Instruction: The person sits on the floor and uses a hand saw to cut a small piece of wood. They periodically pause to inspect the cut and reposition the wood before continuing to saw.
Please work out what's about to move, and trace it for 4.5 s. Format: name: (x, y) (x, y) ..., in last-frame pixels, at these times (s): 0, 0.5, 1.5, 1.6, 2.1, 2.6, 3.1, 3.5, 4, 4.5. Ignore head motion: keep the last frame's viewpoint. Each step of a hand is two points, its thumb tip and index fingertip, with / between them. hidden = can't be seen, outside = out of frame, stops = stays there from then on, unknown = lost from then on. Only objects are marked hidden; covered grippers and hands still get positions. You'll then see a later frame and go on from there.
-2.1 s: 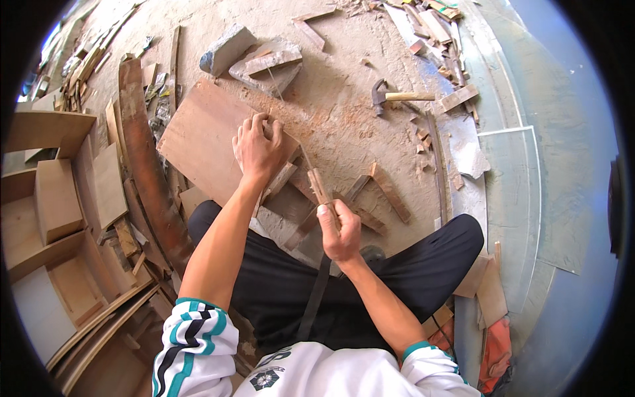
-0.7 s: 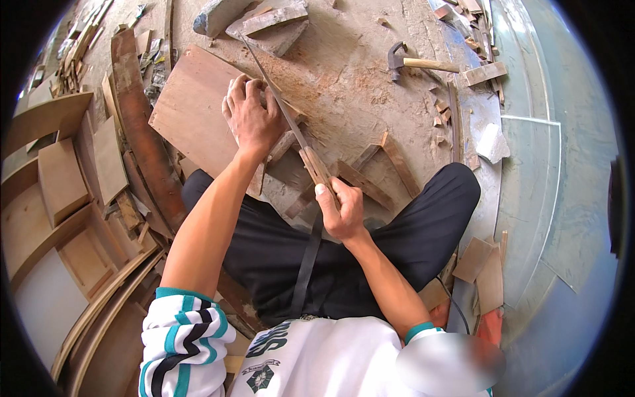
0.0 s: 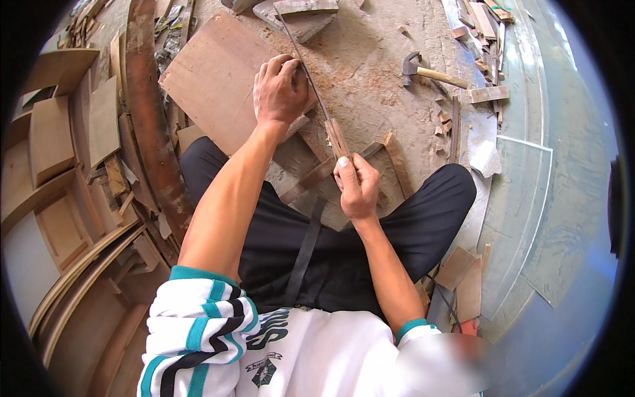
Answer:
hand saw with wooden handle: (319, 101) (320, 112) (318, 106) (319, 110) (313, 104) (312, 100) (317, 114) (318, 113) (323, 123) (318, 111)
reddish plywood board: (220, 81) (227, 80) (233, 80) (232, 80) (233, 78) (233, 76) stops
left hand: (301, 71)/(299, 61) (297, 72)/(297, 63) (294, 74)/(293, 65) (293, 74)/(292, 66) (292, 72)/(290, 66) (291, 75)/(289, 69) (292, 76)/(289, 70) stops
right hand: (343, 158)/(340, 177) (338, 167)/(345, 187) (338, 161)/(343, 178) (337, 166)/(340, 181) (335, 150)/(331, 174) (333, 147)/(334, 176) (334, 156)/(337, 182) (333, 152)/(334, 177) (339, 158)/(337, 186) (332, 148)/(332, 174)

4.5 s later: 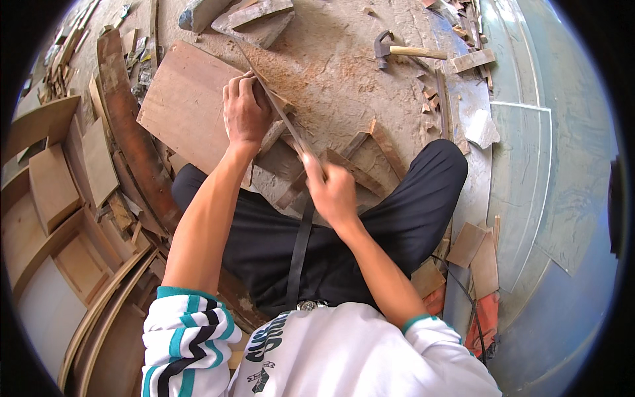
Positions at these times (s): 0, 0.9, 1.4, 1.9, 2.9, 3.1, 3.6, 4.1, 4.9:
hand saw with wooden handle: (286, 119) (284, 119) (277, 101) (302, 125) (334, 123) (326, 128) (298, 121) stops
right hand: (306, 154)/(313, 178) (306, 159)/(311, 178) (301, 143)/(312, 166) (334, 166)/(333, 188) (349, 164)/(345, 179) (343, 174)/(342, 187) (325, 175)/(335, 190) (323, 175)/(326, 186) (324, 178)/(334, 191)

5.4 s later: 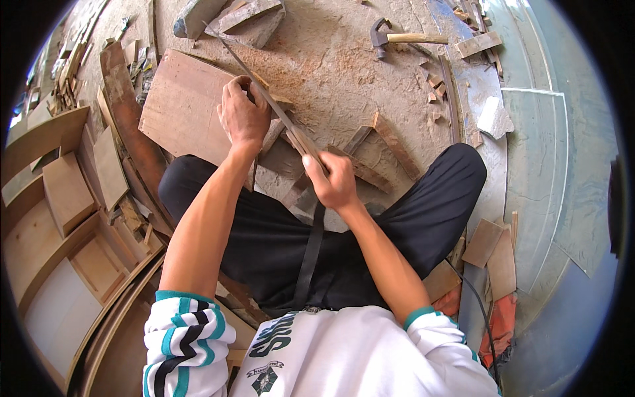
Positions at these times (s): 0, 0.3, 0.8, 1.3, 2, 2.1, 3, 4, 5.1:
hand saw with wooden handle: (274, 106) (288, 127) (277, 116) (278, 113) (262, 94) (271, 105) (282, 119) (257, 88) (266, 103)
right hand: (306, 158)/(319, 173) (320, 182)/(332, 196) (308, 173)/(324, 192) (310, 166)/(325, 190) (295, 144)/(316, 170) (299, 150)/(320, 175) (312, 171)/(330, 194) (286, 132)/(308, 160) (291, 142)/(309, 166)

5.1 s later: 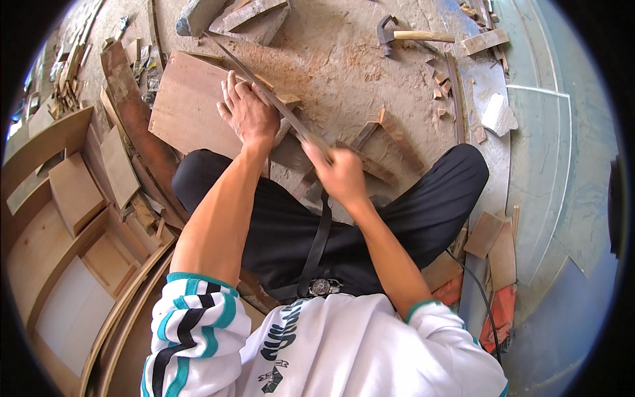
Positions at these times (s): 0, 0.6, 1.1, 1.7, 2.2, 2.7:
hand saw with wooden handle: (278, 105) (283, 112) (296, 124) (266, 89) (260, 76) (287, 110)
left hand: (257, 85)/(247, 83) (255, 85)/(247, 84) (256, 83)/(245, 83) (254, 75)/(240, 72) (250, 68)/(236, 74) (251, 76)/(242, 82)
right hand: (304, 143)/(320, 164) (313, 157)/(325, 172) (324, 168)/(338, 187) (288, 123)/(307, 147) (284, 114)/(301, 141) (316, 159)/(327, 186)

